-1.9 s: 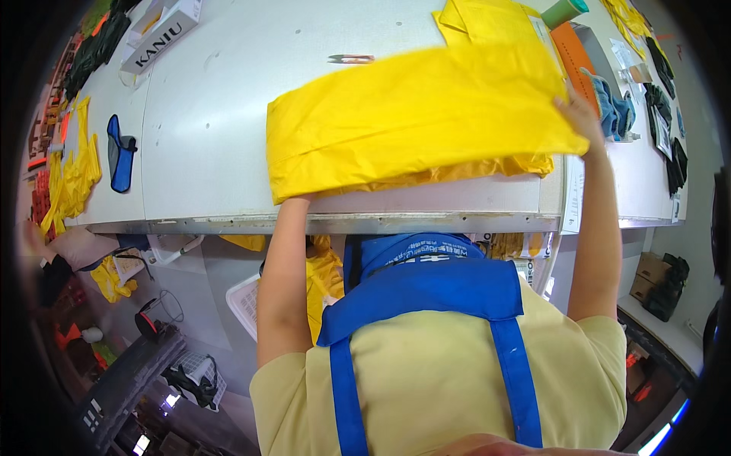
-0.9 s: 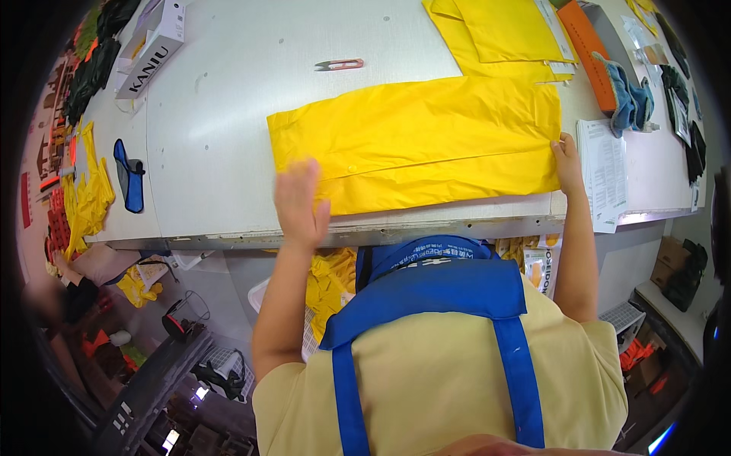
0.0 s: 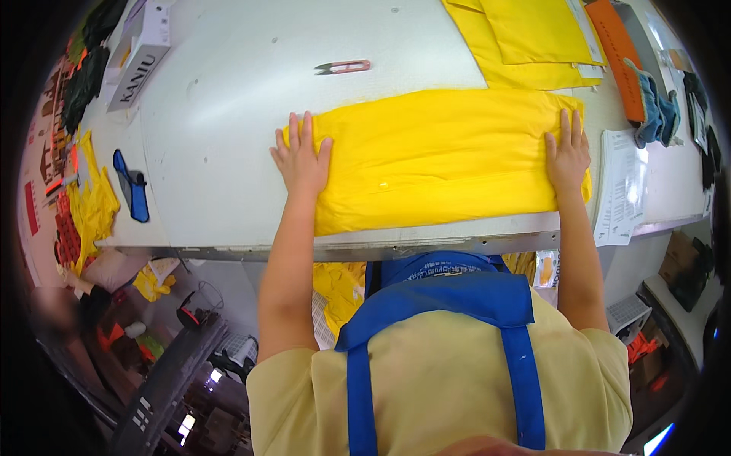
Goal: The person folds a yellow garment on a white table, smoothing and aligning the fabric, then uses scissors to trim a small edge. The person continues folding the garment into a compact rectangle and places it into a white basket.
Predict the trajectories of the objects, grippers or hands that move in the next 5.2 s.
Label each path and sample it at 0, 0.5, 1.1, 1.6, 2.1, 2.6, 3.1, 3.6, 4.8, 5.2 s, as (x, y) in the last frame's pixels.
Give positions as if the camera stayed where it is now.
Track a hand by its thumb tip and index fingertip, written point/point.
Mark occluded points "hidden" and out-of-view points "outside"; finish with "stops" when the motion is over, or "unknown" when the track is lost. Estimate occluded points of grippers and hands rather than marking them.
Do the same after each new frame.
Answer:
yellow garment: (440, 157) (439, 158) (520, 154) (523, 147) (494, 135) (473, 143) (471, 169) (454, 176) (600, 204) (575, 185)
yellow zippered pouch: (525, 74) (525, 74) (525, 74) (525, 74) (525, 74) (525, 74) (525, 74) (525, 74) (477, 102) (429, 176)
left hand: (326, 139)/(307, 115) (303, 181)/(294, 170) (591, 141)/(565, 103) (476, 218)/(495, 187) (419, 183)/(416, 152) (438, 175)/(428, 158) (449, 203)/(451, 191) (463, 206)/(463, 196) (409, 154)/(415, 142) (441, 201)/(438, 158)
right hand: (548, 133)/(563, 112) (470, 150)/(484, 114) (475, 137)/(448, 120) (491, 155)/(464, 140) (547, 170)/(562, 156) (538, 133)/(530, 120) (520, 179)/(500, 144) (485, 229)/(493, 183) (603, 234)/(592, 193) (604, 210)/(563, 168)

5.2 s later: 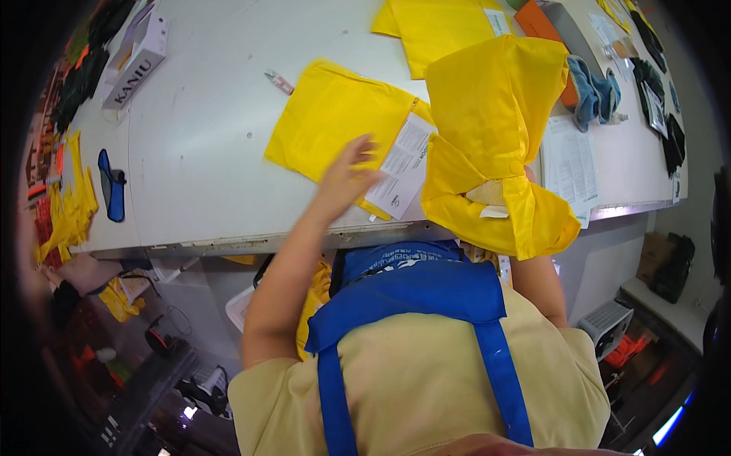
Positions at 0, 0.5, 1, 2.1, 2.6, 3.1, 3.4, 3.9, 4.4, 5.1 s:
yellow garment: (498, 148) (485, 143) (489, 126) (440, 128) (445, 126) (439, 134) (447, 142) (393, 182) (404, 176) (401, 178)
yellow zippered pouch: (348, 135) (332, 142) (340, 140) (332, 135) (335, 146) (325, 143) (323, 143) (294, 130) (292, 123) (303, 131)
left hand: (374, 177)/(370, 142) (424, 250)/(441, 229) (383, 181)/(378, 161) (359, 186)/(324, 173) (333, 200)/(317, 193) (346, 192)/(352, 175) (337, 187)/(340, 176) (318, 179)/(331, 154) (324, 187)/(320, 164) (338, 177)/(330, 161)
right hand: (530, 162)/(486, 139) (506, 146)/(445, 127) (504, 151)/(477, 137) (454, 152)/(458, 120) (456, 150)/(460, 116) (450, 156)/(455, 124) (463, 167)/(467, 127) (433, 202)/(418, 154) (422, 186)/(425, 141) (409, 188)/(421, 140)

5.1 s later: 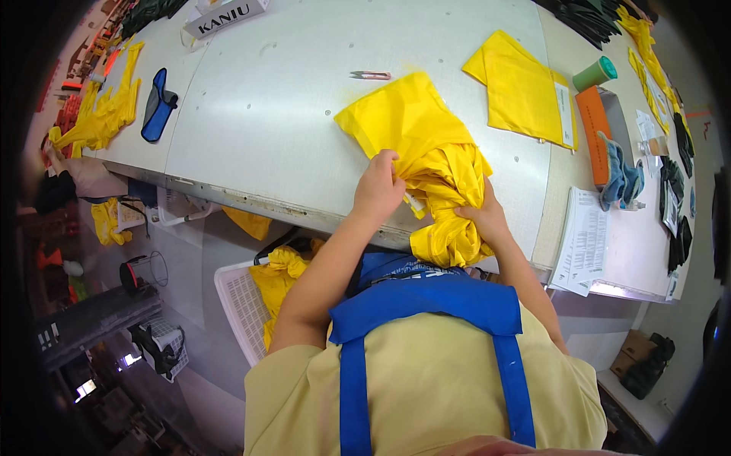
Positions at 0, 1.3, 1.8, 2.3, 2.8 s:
yellow zippered pouch: (402, 123) (460, 119) (456, 110) (455, 105) (460, 116)
left hand: (405, 177)/(403, 160) (430, 187)/(430, 167) (418, 187)/(411, 167) (428, 187)/(428, 167) (429, 200)/(431, 186)
right hand: (458, 209)/(478, 173) (476, 181)/(497, 163) (470, 163)/(478, 140) (467, 160)/(471, 137) (470, 162)/(468, 148)

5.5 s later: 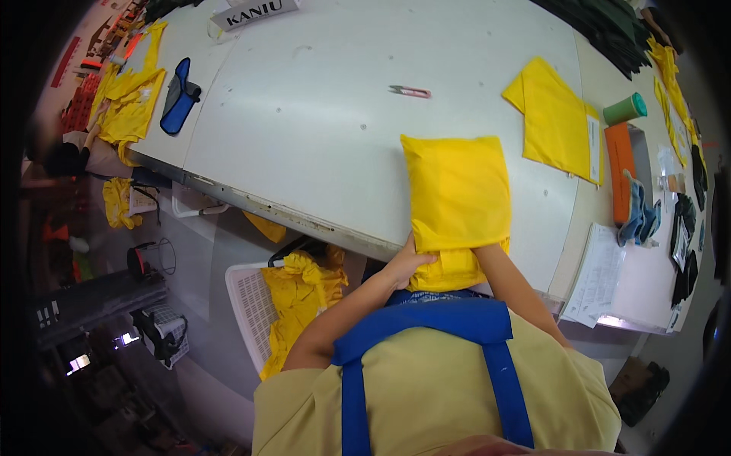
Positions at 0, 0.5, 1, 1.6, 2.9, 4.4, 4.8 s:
yellow garment: (448, 268) (440, 267) (431, 265) (399, 204) (453, 236) (448, 232) (444, 240)
yellow zippered pouch: (457, 192) (453, 189) (451, 189) (465, 205) (489, 263) (484, 263) (483, 267)
left hand: (438, 258)/(428, 225) (433, 269)/(435, 232) (423, 262)/(416, 229) (386, 173)/(376, 159) (435, 225)/(438, 220) (442, 203)/(441, 203) (437, 193)/(441, 187)

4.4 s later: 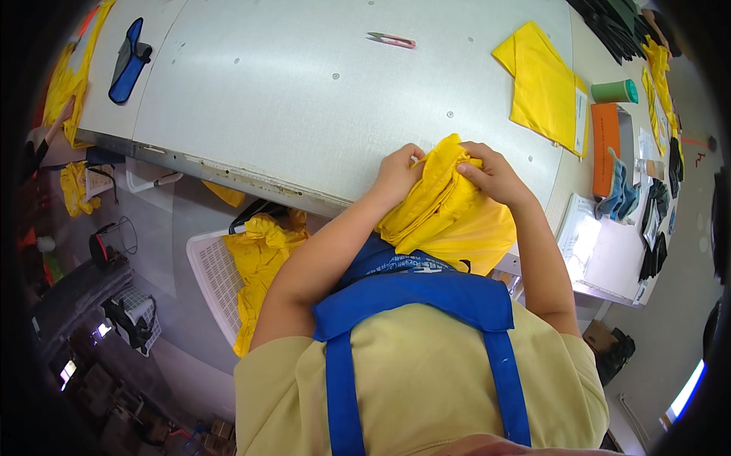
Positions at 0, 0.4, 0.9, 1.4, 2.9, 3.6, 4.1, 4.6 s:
yellow garment: (432, 196) (428, 205) (427, 207) (421, 204) (442, 154) (428, 154) (426, 152) (410, 156)
yellow zippered pouch: (471, 230) (471, 235) (471, 233) (470, 229) (483, 184) (468, 177) (464, 177) (451, 184)
left hand: (424, 163)/(422, 163) (421, 153)/(426, 147) (423, 151)/(420, 151) (421, 151)/(424, 157) (407, 177)/(409, 165) (406, 213)/(406, 209) (407, 219)/(409, 216) (394, 160)/(383, 150)
right hand: (458, 167)/(453, 150) (446, 175)/(448, 162) (443, 172)/(440, 155) (456, 176)/(450, 144) (446, 180)/(454, 170) (423, 205)/(416, 178) (409, 204)/(409, 184) (413, 158)/(435, 115)

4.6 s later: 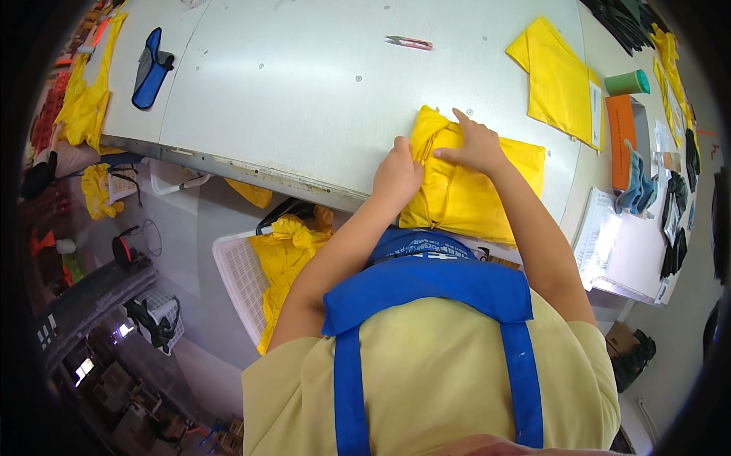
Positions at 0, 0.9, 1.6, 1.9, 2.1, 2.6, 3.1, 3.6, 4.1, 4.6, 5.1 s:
yellow zippered pouch: (474, 180) (494, 186) (493, 191) (492, 187) (488, 184) (492, 179) (493, 183) (496, 182) (495, 164) (478, 176) (478, 186)
left hand: (419, 157)/(409, 148) (469, 169)/(465, 163) (460, 161)/(457, 155) (453, 160)/(452, 154) (423, 170)/(421, 161) (455, 183)/(450, 181) (455, 180)/(449, 174) (453, 181)/(447, 172) (447, 193)/(442, 192) (424, 221)/(417, 221) (456, 175)/(445, 136)
right hand: (437, 156)/(456, 113) (449, 194)/(465, 155) (438, 232)/(435, 227) (448, 200)/(455, 194) (429, 197)/(444, 186) (456, 207)/(456, 179) (448, 238)/(446, 236) (462, 220)/(462, 218) (455, 191)/(457, 189) (459, 136)/(463, 137) (492, 164)/(506, 143)

